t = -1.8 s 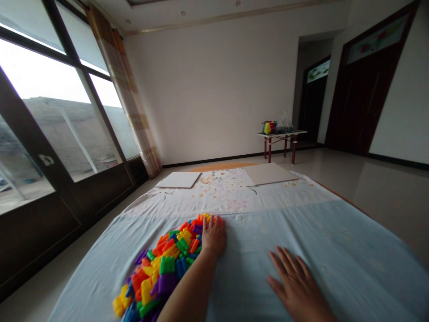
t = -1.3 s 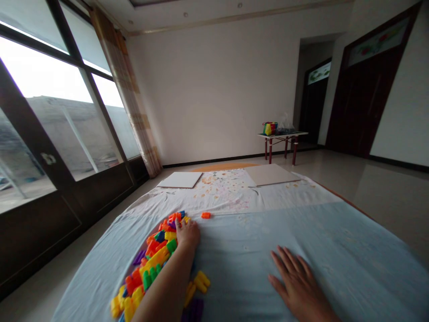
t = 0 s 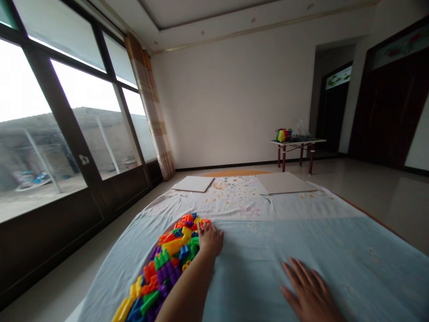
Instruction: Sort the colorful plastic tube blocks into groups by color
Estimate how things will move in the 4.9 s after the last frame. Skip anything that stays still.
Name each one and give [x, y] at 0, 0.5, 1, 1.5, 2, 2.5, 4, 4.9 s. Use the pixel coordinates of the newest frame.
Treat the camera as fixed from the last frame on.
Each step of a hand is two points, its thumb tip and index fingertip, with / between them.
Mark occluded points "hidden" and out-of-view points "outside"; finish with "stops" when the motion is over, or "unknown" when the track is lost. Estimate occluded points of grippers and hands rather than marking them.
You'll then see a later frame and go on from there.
pile of colorful plastic tube blocks: [168, 261] [162, 289] [162, 289] [162, 289] [162, 289] [162, 289] [189, 281] [219, 267]
left hand: [223, 231]/[216, 226] [225, 320]/[226, 295] outside outside outside outside [131, 293]/[123, 285] [132, 291]/[123, 284]
right hand: [281, 292]/[283, 268] [285, 287]/[285, 267] outside outside outside outside [189, 304]/[190, 287] outside/[194, 321]

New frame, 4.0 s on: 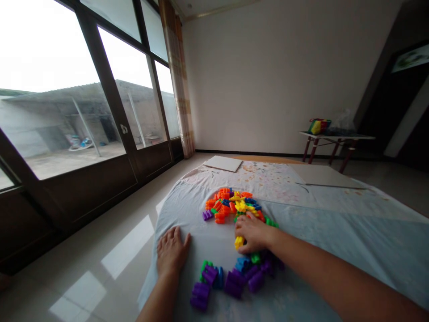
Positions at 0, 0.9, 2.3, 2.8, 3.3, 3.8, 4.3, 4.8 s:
pile of colorful plastic tube blocks: [236, 237] [265, 232] [278, 229] [277, 218] [274, 237] [276, 226] [269, 235] [280, 246]
right hand: [240, 253]/[237, 241] [246, 274]/[245, 266] [274, 234]/[274, 228] [217, 200]/[219, 192] [252, 217]/[254, 214] [249, 253]/[248, 241] [241, 190]/[247, 188] [256, 237]/[248, 227]

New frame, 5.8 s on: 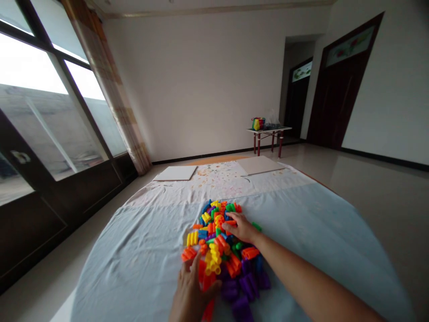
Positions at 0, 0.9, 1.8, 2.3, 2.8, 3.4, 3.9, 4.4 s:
pile of colorful plastic tube blocks: [223, 250] [212, 243] [206, 240] [209, 250] stops
left hand: [211, 280]/[201, 254] [227, 295]/[209, 248] [175, 271]/[173, 254] unknown
right hand: [223, 227]/[225, 216] [223, 256]/[230, 225] [222, 300]/[218, 240] outside [259, 302]/[244, 279] unknown

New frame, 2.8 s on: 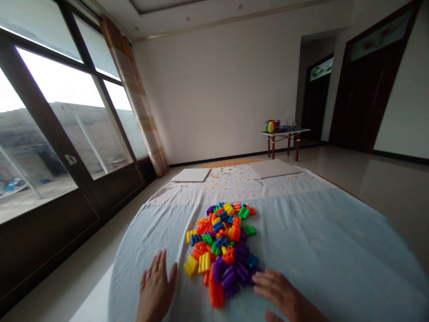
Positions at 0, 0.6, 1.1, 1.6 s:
left hand: [172, 268]/[163, 255] [152, 266]/[139, 259] unknown

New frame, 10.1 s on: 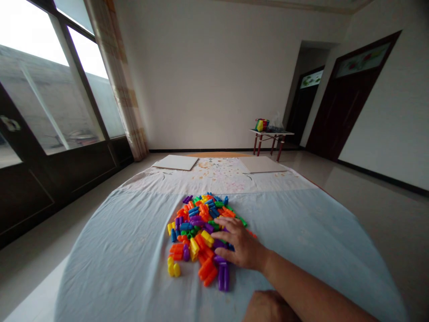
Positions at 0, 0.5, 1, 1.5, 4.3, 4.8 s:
purple tube block: hidden hidden hidden [243, 250] [254, 198] [255, 198]
left hand: outside/[304, 321] outside [268, 297]/[271, 311] [272, 299]/[273, 309] unknown
right hand: [219, 253]/[213, 236] [255, 231]/[249, 226] [250, 246]/[242, 240] [247, 252]/[241, 243] [254, 200]/[252, 194] [267, 219]/[266, 212]

